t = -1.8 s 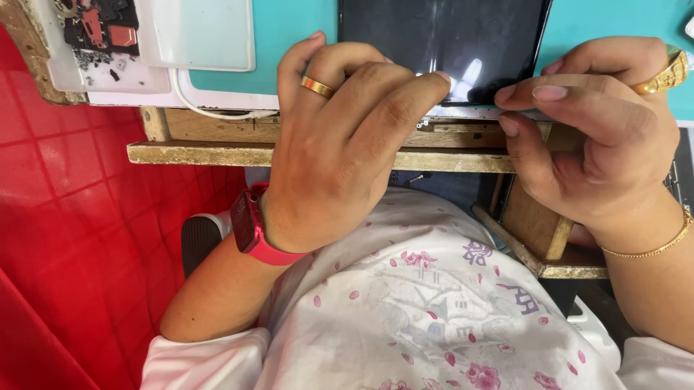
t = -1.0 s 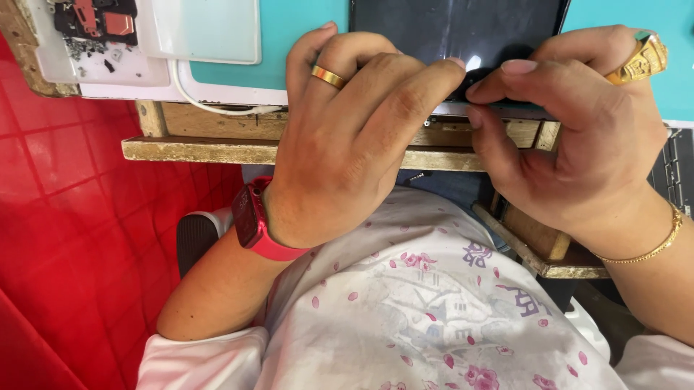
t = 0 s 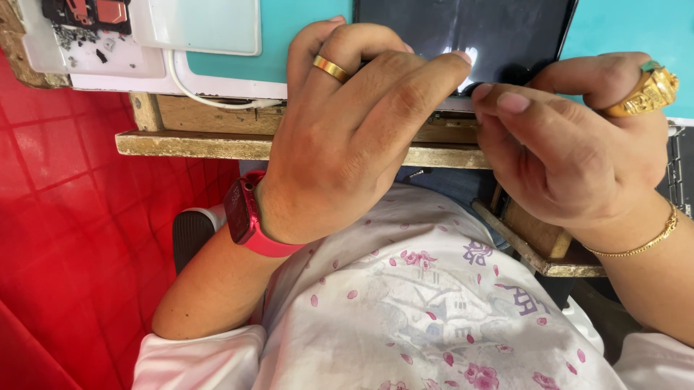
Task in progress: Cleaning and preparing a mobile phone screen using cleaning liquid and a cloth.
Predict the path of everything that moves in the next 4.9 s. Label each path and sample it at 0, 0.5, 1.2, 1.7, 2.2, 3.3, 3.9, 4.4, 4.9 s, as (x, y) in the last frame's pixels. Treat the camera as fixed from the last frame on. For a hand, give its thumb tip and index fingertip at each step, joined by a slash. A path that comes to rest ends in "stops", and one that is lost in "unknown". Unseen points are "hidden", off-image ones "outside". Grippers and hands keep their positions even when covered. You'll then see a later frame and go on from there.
left hand: (424, 75)/(458, 62) (426, 76)/(457, 63) (436, 84)/(458, 65) (424, 79)/(455, 58) (427, 76)/(445, 61) (406, 74)/(450, 73) (411, 73)/(455, 67) (497, 62)/(481, 19) (510, 61)/(485, 15)
right hand: (492, 98)/(504, 99) (487, 99)/(486, 98) (517, 96)/(508, 100) (523, 96)/(541, 87) outside/(687, 69) (611, 106)/(561, 98) (599, 127)/(562, 131) (624, 111)/(611, 136) (624, 96)/(568, 119)

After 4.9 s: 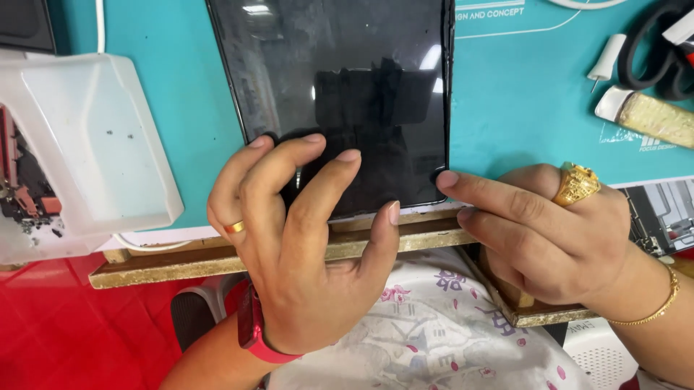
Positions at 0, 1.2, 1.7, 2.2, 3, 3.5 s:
left hand: (386, 194)/(354, 161) (388, 198)/(357, 168) (385, 204)/(359, 173) (413, 234)/(383, 184) (461, 164)/(449, 83) (465, 163)/(447, 80)
right hand: (506, 201)/(472, 213) (519, 156)/(477, 150) (532, 114)/(488, 121) (530, 107)/(479, 95) (567, 66)/(509, 78) (549, 60)/(495, 57)

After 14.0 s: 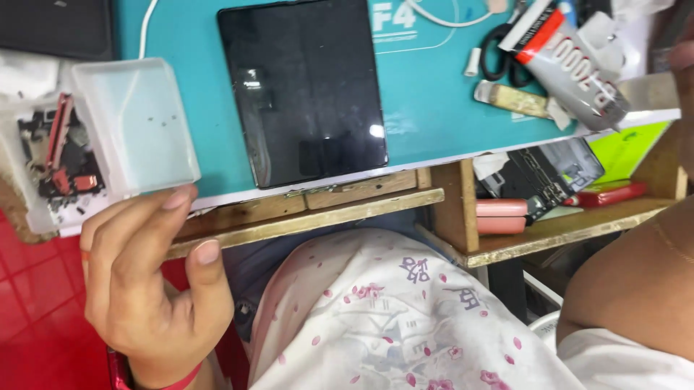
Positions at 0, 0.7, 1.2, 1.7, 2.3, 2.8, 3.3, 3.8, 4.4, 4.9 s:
B-7000 glue tube: (566, 65) (566, 65) (587, 47) (518, 106) (343, 224) (354, 240) (355, 243) (357, 274) (456, 266) (545, 186)
small white glue cap: (473, 62) (473, 62) (473, 62) (473, 62) (455, 140) (440, 205) (431, 208) (463, 233) (498, 261) (615, 212)
left hand: (201, 241)/(182, 203) (254, 253)/(238, 226) (270, 234)/(268, 201) (461, 183)/(467, 152) (362, 261)/(326, 203) (351, 261)/(335, 218) (357, 266)/(342, 219) (380, 314)/(375, 252) (458, 281)/(460, 236) (380, 250)/(398, 237)
right hand: (687, 70)/(676, 72) (684, 109)/(690, 83) (598, 99)/(624, 50) (600, 138)/(582, 76) (457, 56)/(468, 56) (446, 209)/(448, 206) (431, 218)/(435, 219) (428, 267)/(414, 258) (475, 314)/(462, 228) (677, 178)/(656, 161)

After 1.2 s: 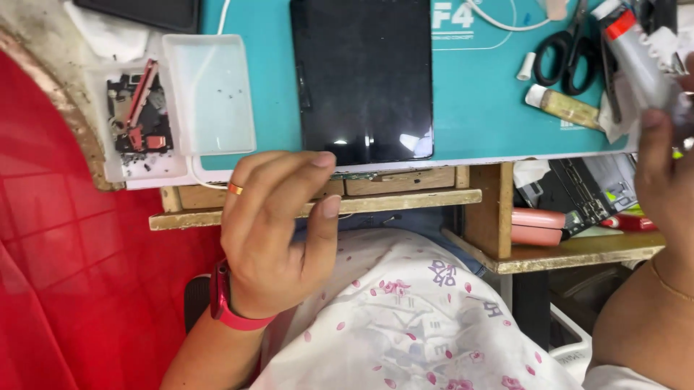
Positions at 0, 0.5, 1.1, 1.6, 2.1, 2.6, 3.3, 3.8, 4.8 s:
B-7000 glue tube: (642, 63) (569, 110) (379, 211) (387, 229) (387, 232) (384, 263) (482, 268) (580, 200) (580, 200)
small white glue cap: (526, 66) (526, 66) (501, 138) (480, 199) (469, 203) (498, 234) (529, 268) (657, 234) (657, 234)
left hand: (328, 197)/(329, 167) (513, 170)/(528, 133) (401, 242)/(373, 183) (386, 244)/(380, 198) (392, 250)/(385, 201) (413, 296)/(411, 238) (491, 276)/(497, 231) (418, 235)/(437, 224) (267, 248)/(272, 223)
right hand: (652, 112)/(685, 64) (656, 143)/(641, 83) (511, 59)/(522, 59) (492, 197)/(493, 196) (476, 205)/(478, 208) (468, 251)/(453, 243) (506, 309)/(499, 226) outside unknown

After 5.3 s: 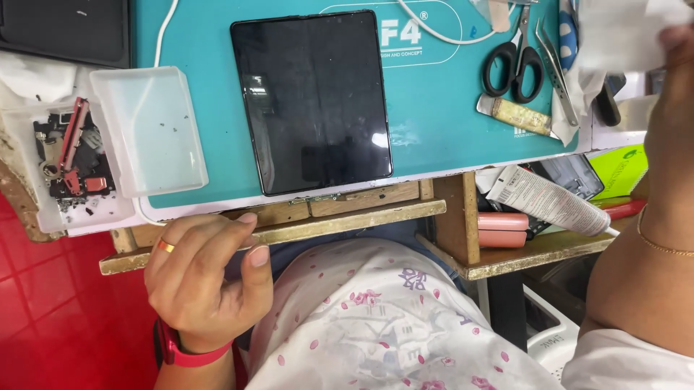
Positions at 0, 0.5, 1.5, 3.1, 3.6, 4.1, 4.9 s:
metal tweezers: (556, 70) (556, 70) (556, 70) (567, 99) (412, 151) (370, 174) (363, 174)
crumpled white tissue: (577, 95) (577, 95) (590, 43) hidden hidden hidden hidden
white cleaning cloth: (627, 32) (614, 25) hidden (588, 36) hidden hidden hidden
left hand: (255, 247)/(248, 229) (258, 247)/(249, 229) (275, 227)/(285, 211) (269, 228)/(272, 217) (295, 190)/(319, 183) (303, 189)/(320, 178) (298, 181)/(317, 171)
right hand: (667, 64)/(665, 56) (671, 55)/(652, 71) (589, 80)/(574, 103) (541, 88)/(540, 83) (438, 145)/(420, 134) (397, 163)/(372, 168) (392, 165)/(368, 167)

